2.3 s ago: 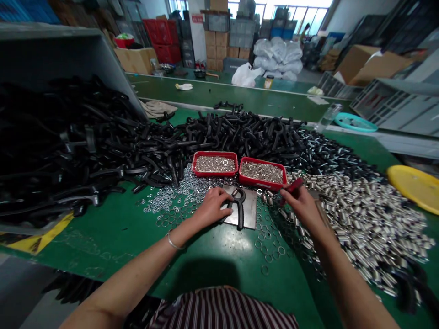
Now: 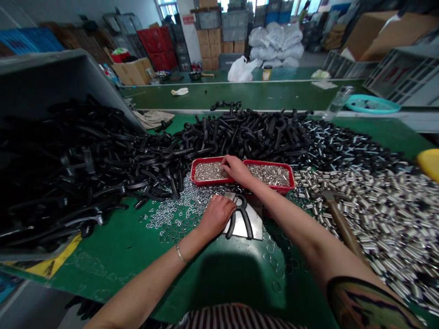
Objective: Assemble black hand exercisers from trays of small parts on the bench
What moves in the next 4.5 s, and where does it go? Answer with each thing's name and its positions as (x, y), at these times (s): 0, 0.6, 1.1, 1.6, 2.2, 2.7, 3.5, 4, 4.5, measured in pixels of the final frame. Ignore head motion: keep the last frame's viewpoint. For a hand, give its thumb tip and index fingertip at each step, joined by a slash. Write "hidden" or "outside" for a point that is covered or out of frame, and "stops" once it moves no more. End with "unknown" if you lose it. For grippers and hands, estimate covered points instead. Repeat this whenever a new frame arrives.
wooden-handled hammer: (344, 230) (344, 230) (344, 230) (344, 230) (347, 227) (366, 221) (262, 219) (285, 246) (289, 250)
left hand: (235, 209)/(236, 207) (233, 209)/(233, 211) (216, 208)/(219, 207) (222, 208)/(224, 210) (234, 210)/(234, 209) (205, 173)/(208, 173) (217, 189)/(218, 185) (235, 197)/(237, 190) (238, 193)/(240, 187)
right hand: (224, 165)/(223, 166) (245, 203)/(246, 205) (238, 207)/(239, 207) (235, 209)/(236, 211) (327, 215)/(327, 209) (337, 212)/(335, 212) (250, 214)/(255, 221) (275, 232)/(269, 237) (280, 228)/(273, 232)

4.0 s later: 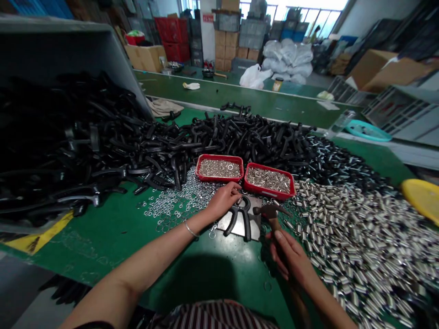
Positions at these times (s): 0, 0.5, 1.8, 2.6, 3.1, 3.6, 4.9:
black hand exerciser: (240, 218) (240, 218) (239, 217) (128, 234) (114, 240) stops
wooden-handled hammer: (282, 249) (287, 252) (266, 211) (330, 248) (374, 272) stops
small steel spring: hidden hidden hidden hidden hidden (277, 215) (260, 215)
left hand: (239, 196)/(241, 190) (241, 193)/(244, 188) (236, 210)/(233, 204) (111, 247)/(111, 239) (134, 234)/(143, 221) (151, 218)/(152, 220) (253, 223)/(255, 220)
right hand: (276, 234)/(268, 238) (280, 231)/(271, 234) (258, 200)/(261, 209) unknown

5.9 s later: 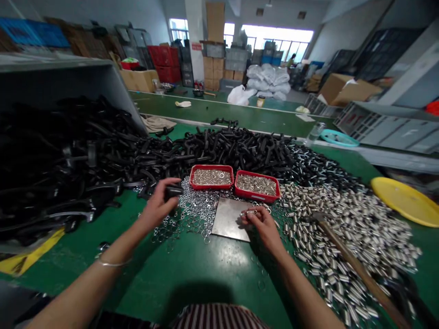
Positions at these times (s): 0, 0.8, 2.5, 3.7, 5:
black exerciser handle with spring: (171, 190) (234, 232) (239, 224) (237, 224) (237, 214)
small steel spring: (250, 214) (248, 212) (249, 215) (239, 212) hidden
left hand: (178, 200)/(178, 183) (252, 227)/(254, 219) (243, 203)/(243, 207) (238, 204)/(240, 209) (240, 205)/(239, 209)
right hand: (250, 214)/(251, 212) (249, 204)/(247, 206) (254, 219)/(247, 209) (273, 201)/(273, 194) (243, 219)/(243, 223)

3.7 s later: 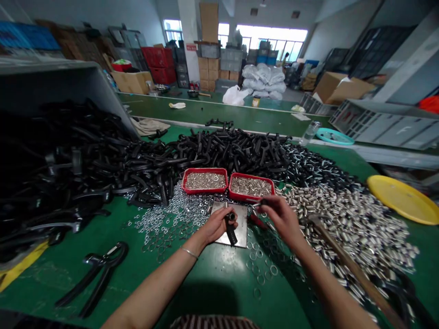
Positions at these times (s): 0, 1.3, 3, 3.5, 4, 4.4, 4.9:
red-handled screwdriver: (259, 221) hidden (270, 228) (277, 222) stops
wooden-handled hammer: (345, 260) (345, 260) (345, 260) (347, 256) (328, 267) (301, 247) (279, 247)
black exerciser handle with spring: (230, 229) (230, 219) hidden hidden (230, 217) (227, 221) (226, 221)
small steel spring: (232, 218) hidden hidden hidden (245, 217) (241, 216) (241, 215)
right hand: (267, 205)/(266, 197) (235, 225)/(236, 229) (268, 230)/(268, 230) (330, 246)/(335, 244) (310, 251)/(308, 250) (291, 241)/(294, 243) (271, 237)/(271, 238)

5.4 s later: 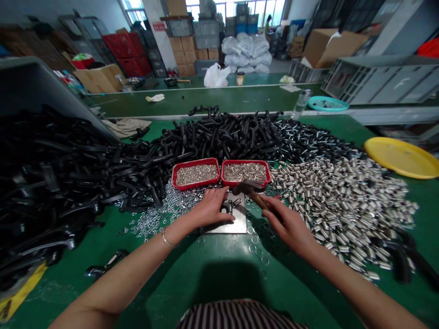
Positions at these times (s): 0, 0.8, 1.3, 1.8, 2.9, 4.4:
wooden-handled hammer: (272, 212) (262, 214) (276, 226) stops
black exerciser handle with spring: (223, 209) (222, 208) (226, 215) hidden (254, 225) (232, 239)
black curved exerciser handle: hidden hidden hidden (169, 149) (223, 193) (230, 209)
left hand: (233, 215)/(233, 191) (231, 218)/(225, 191) (199, 175)/(201, 166) (166, 154)/(173, 151) (230, 193)/(229, 189) (231, 212)/(232, 207)
right hand: (265, 215)/(259, 200) (259, 209)/(254, 201) (239, 200)/(232, 207) unknown

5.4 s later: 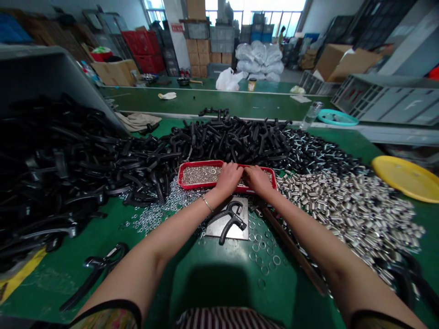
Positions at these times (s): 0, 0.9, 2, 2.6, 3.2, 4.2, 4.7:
wooden-handled hammer: (288, 241) (288, 241) (283, 240) (285, 252) (273, 250) stops
black exerciser handle with spring: (230, 228) (229, 226) (234, 225) (228, 231) (220, 223) stops
black curved exerciser handle: (225, 212) (230, 208) (231, 210) (230, 215) (235, 224) stops
left hand: (240, 173)/(241, 173) (232, 211)/(231, 212) (230, 226)/(235, 212) (229, 216)/(230, 197) (200, 181)/(202, 180) (202, 183)/(206, 181) (224, 213)/(224, 215)
right hand: (246, 175)/(245, 174) (249, 200)/(251, 203) (274, 225)/(277, 223) (276, 231)/(275, 229) (249, 194)/(247, 194) (220, 168)/(219, 168) (239, 216)/(239, 217)

